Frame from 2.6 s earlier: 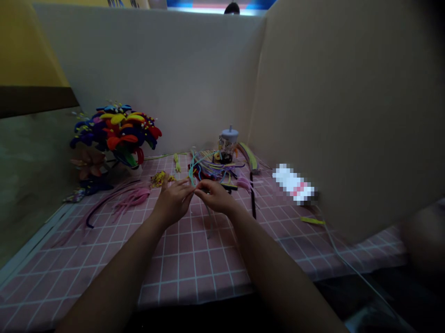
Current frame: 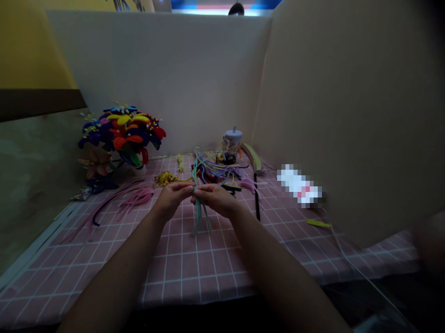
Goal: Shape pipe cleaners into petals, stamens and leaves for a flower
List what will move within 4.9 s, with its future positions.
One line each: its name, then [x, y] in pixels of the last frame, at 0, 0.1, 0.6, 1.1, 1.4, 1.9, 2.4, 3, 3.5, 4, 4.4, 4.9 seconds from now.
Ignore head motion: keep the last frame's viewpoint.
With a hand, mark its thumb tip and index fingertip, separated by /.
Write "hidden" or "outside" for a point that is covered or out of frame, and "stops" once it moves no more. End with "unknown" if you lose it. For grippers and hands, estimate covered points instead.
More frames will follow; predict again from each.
mint green pipe cleaner petal: [197, 205] [197, 205] [196, 206] [194, 200] [193, 197] [191, 194] [196, 214] [201, 220] [203, 205] [200, 184] stops
left hand: [193, 188]/[195, 185] [193, 188]/[195, 185] [195, 186]/[197, 190] [187, 183]/[187, 184] [185, 182]/[184, 183] [180, 179]/[179, 181] [193, 213]/[192, 220] [203, 225]/[196, 233] [203, 209]/[198, 216] [198, 194]/[198, 198] [198, 191]/[198, 197] [202, 193]/[199, 199]
right hand: [195, 191]/[192, 194] [194, 192]/[192, 195] [191, 192]/[190, 200] [190, 198]/[192, 205] [192, 199]/[194, 205] [193, 201]/[197, 207] [202, 218]/[207, 224] [205, 224]/[211, 231] [207, 204]/[211, 209] [200, 187]/[202, 192] stops

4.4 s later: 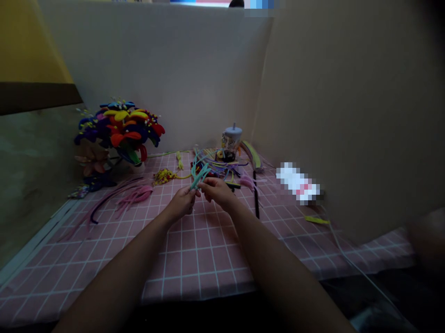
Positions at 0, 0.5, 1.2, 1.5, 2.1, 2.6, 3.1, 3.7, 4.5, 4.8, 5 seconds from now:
mint green pipe cleaner petal: [197, 180] [199, 181] [201, 181] [205, 181] [211, 189] [209, 192] [205, 195] [198, 199] [192, 184] [196, 183] [205, 192]
left hand: [198, 188]/[197, 194] [201, 190]/[199, 196] [204, 191]/[201, 198] [203, 192]/[200, 199] [207, 194]/[207, 204] [207, 200]/[208, 206] [208, 196]/[203, 203] [207, 193]/[203, 200] [193, 184]/[198, 190] unknown
right hand: [198, 184]/[203, 190] [198, 186]/[204, 190] [205, 176]/[209, 179] [200, 183]/[200, 186] [209, 184]/[211, 188] [209, 185]/[212, 189] [206, 188]/[207, 192] [204, 190]/[204, 192] [195, 184]/[196, 185] [198, 185]/[200, 187] [205, 193]/[206, 194]

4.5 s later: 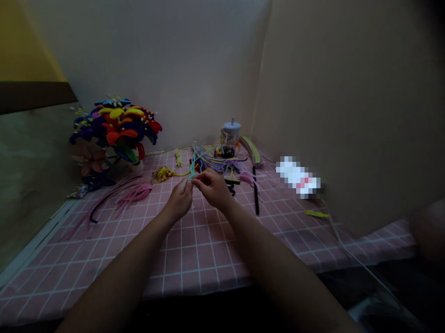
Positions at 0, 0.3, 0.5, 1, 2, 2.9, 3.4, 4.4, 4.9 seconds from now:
mint green pipe cleaner petal: [191, 181] [194, 180] [204, 189] [204, 196] [191, 180] [194, 180] [193, 183] [187, 196] [186, 201]
right hand: [193, 181]/[195, 182] [196, 182]/[198, 184] [204, 190]/[205, 191] [211, 203]/[211, 203] [194, 182]/[191, 182] [194, 182]/[196, 185] stops

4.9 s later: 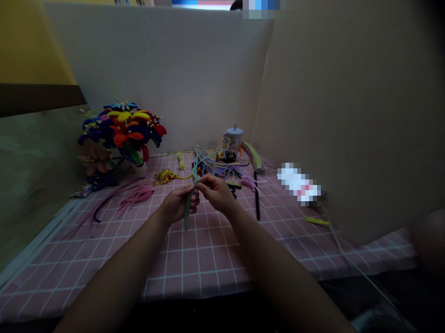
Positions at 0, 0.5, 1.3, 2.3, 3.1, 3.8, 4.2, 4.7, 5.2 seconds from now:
mint green pipe cleaner petal: [188, 203] [185, 210] [189, 209] [195, 184] [198, 170] [205, 187] [210, 189] [198, 179] [204, 189]
left hand: [194, 186]/[195, 192] [194, 189]/[191, 194] [196, 187]/[195, 194] [194, 181]/[198, 185] [197, 188]/[198, 192] [203, 196]/[202, 201] [204, 201]/[204, 206] [203, 192]/[203, 195] [204, 197]/[204, 202]
right hand: [197, 184]/[198, 186] [197, 184]/[200, 187] [197, 183]/[200, 187] [198, 187]/[193, 184] [201, 180]/[191, 187] [209, 176]/[203, 180] [234, 164]/[227, 164] [199, 187]/[193, 193] [206, 177]/[201, 183]

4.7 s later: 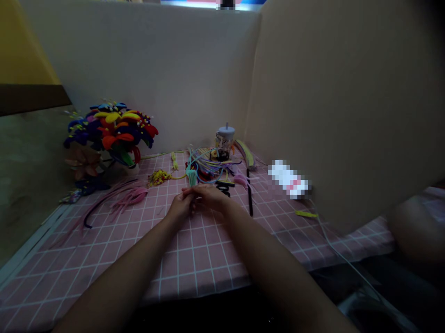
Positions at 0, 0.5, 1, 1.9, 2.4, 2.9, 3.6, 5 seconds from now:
mint green pipe cleaner petal: [192, 179] [198, 189] [195, 182] [187, 180] [187, 177] [177, 173] [173, 183] [173, 193]
bunch of loose mint green pipe cleaners: [190, 162] [190, 162] [190, 162] [190, 162] [190, 162] [190, 162] [187, 167] [207, 157]
left hand: [197, 192]/[197, 195] [198, 197]/[198, 202] [197, 196]/[197, 201] [196, 194]/[198, 198] [195, 193]/[195, 194] [184, 188]/[187, 192] [174, 192]/[168, 198] [195, 185]/[196, 184]
right hand: [192, 187]/[187, 194] [200, 177]/[195, 183] [223, 162]/[214, 160] [195, 183]/[191, 188] [195, 188]/[194, 192] [195, 185]/[194, 184] [190, 186]/[193, 183] [213, 170]/[212, 167]

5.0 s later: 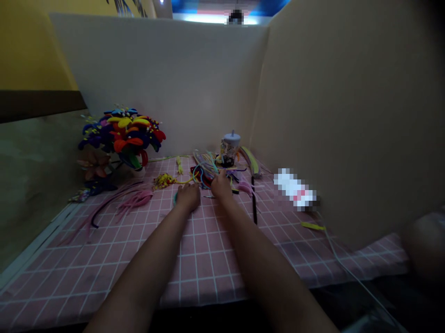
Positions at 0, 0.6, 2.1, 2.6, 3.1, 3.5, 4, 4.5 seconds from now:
bunch of loose mint green pipe cleaners: [213, 165] [214, 161] [216, 169] [208, 172] [203, 170] [203, 173] [206, 173] [207, 175]
left hand: [199, 190]/[200, 189] [201, 190]/[201, 188] [183, 174]/[177, 161] [203, 180]/[193, 167] [198, 178]/[196, 168] [196, 178]/[198, 170] [202, 181]/[199, 173] [198, 178]/[197, 175]
right hand: [217, 176]/[216, 173] [216, 178]/[219, 175] [219, 181]/[219, 176] [214, 182]/[212, 179] [209, 187]/[208, 185] [198, 187]/[196, 183] [202, 185]/[198, 193] [203, 183]/[201, 186]

